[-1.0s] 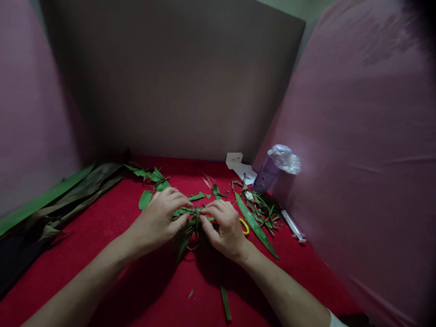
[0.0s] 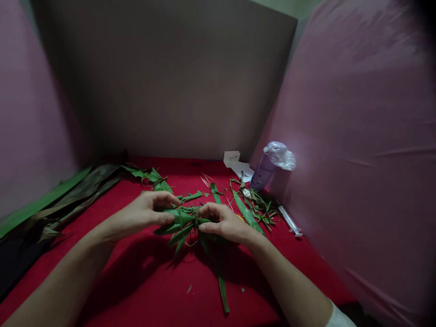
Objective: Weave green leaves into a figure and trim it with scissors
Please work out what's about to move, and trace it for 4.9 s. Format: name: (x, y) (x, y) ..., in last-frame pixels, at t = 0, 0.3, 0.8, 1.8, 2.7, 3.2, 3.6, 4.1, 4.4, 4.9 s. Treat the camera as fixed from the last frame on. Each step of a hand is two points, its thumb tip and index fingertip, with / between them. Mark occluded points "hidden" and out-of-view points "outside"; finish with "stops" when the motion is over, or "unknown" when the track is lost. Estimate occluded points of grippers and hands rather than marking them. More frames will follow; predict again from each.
woven green leaf figure: (191, 224) (202, 207) (202, 207) (197, 212) (195, 210) (193, 209) (181, 198) (191, 199) stops
left hand: (176, 215)/(180, 205) (174, 190)/(180, 191) (193, 210)/(191, 209) (189, 203)/(188, 204) (186, 200)/(185, 201) (183, 201)/(182, 200) (167, 194)/(167, 191) (179, 198)/(178, 194) stops
right hand: (199, 229)/(198, 219) (208, 210)/(208, 204) (207, 209)/(207, 204) (205, 209)/(203, 207) (209, 207)/(214, 214) (211, 200)/(211, 208) (213, 197)/(207, 207) (211, 197)/(203, 212) (210, 198)/(207, 209) (215, 196)/(210, 205)

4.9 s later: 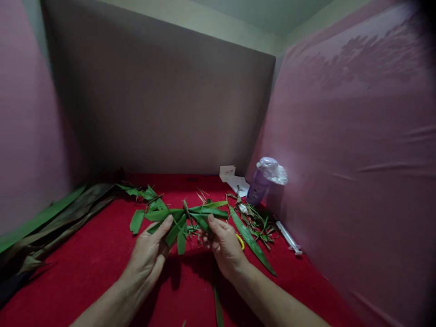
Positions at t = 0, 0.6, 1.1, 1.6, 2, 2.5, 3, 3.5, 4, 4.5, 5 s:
woven green leaf figure: (187, 218) (188, 219) (175, 207) (161, 205) (156, 248) (156, 258) (158, 256) (156, 251) (163, 249) (171, 250) (171, 250)
left hand: (175, 219)/(174, 215) (178, 220)/(177, 216) (161, 211)/(160, 208) (146, 210)/(148, 205) (132, 264)/(134, 257) (128, 314)/(136, 295) (155, 277)/(156, 284) (159, 306)/(171, 292) (150, 252)/(161, 250) (162, 250)/(179, 249) (162, 250)/(178, 251)
right hand: (210, 215)/(206, 225) (208, 219)/(208, 227) (200, 226)/(198, 219) (193, 236)/(192, 246) (190, 266)/(192, 275) (178, 295)/(183, 291) (178, 290)/(181, 290) (183, 250)/(185, 254) (184, 235)/(177, 239) stops

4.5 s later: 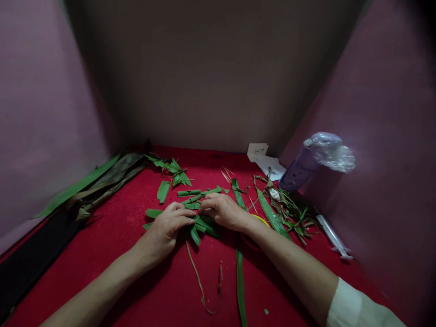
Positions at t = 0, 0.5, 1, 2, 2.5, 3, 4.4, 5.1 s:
woven green leaf figure: (193, 223) (193, 223) (194, 223) (185, 216) (207, 211) (212, 215) (210, 219) (212, 220)
left hand: (184, 223)/(201, 225) (184, 222)/(200, 227) (186, 226)/(202, 225) (185, 242)/(183, 232) (208, 225)/(203, 223) (210, 226)/(208, 227) (212, 231)/(210, 229) (217, 234)/(214, 223)
right hand: (206, 211)/(200, 215) (207, 209)/(201, 215) (208, 208)/(201, 213) (217, 221)/(212, 229) (231, 226)/(228, 230) (236, 236)/(231, 236) (232, 240)/(227, 244) (230, 242)/(227, 245)

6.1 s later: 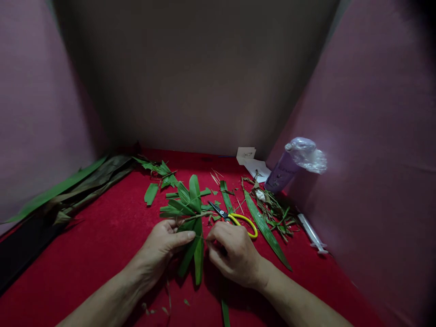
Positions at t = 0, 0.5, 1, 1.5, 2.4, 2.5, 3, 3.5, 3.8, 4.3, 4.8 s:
left hand: (199, 235)/(197, 225) (198, 235)/(194, 224) (197, 233)/(194, 222) (197, 233)/(196, 225) (200, 234)/(202, 228) (200, 233)/(201, 229) (201, 235)/(201, 231) (200, 234)/(199, 234) (199, 235)/(197, 234) (200, 235)/(197, 229) (201, 233)/(201, 233)
right hand: (213, 244)/(209, 248) (211, 243)/(209, 246) (213, 241)/(209, 245) (212, 243)/(209, 246) (208, 234)/(213, 228) (208, 234)/(213, 229) (208, 232)/(208, 233) (206, 235)/(208, 232) stops

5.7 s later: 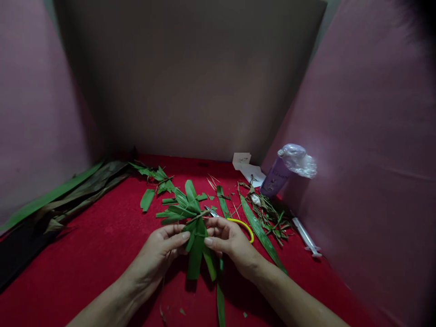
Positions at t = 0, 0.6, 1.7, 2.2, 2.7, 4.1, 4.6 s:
woven green leaf figure: (194, 223) (196, 226) (192, 232) (192, 232) (190, 232) (189, 229) (182, 224)
left hand: (194, 234)/(194, 231) (171, 215)/(179, 213) (182, 231)/(188, 222) (184, 232)/(187, 226) unknown
right hand: (205, 242)/(204, 227) (210, 237)/(207, 223) (214, 235)/(211, 224) (212, 238)/(208, 225) (210, 240)/(206, 228) (210, 236)/(214, 232) (216, 223)/(214, 219)

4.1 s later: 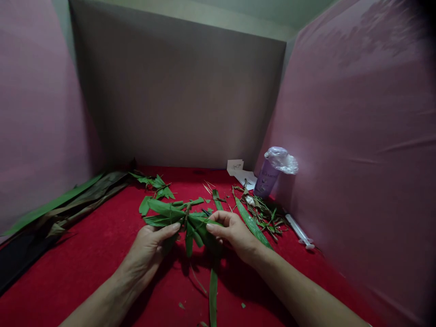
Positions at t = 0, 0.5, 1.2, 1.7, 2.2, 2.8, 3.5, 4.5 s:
woven green leaf figure: (186, 223) (180, 218) (156, 202) (151, 205) (154, 203) (171, 196) (171, 205) (172, 215)
left hand: (184, 224)/(185, 217) (177, 222)/(177, 212) (151, 212)/(150, 206) (149, 212)/(146, 208) (150, 213)/(146, 207) (138, 207)/(143, 205) (178, 192)/(180, 186) (179, 206)/(179, 200)
right hand: (206, 227)/(210, 226) (210, 215)/(209, 214) (187, 217)/(188, 233) (170, 214)/(176, 223) (168, 218)/(174, 216) (191, 198)/(194, 197) (194, 207)/(195, 208) (190, 212)/(194, 214)

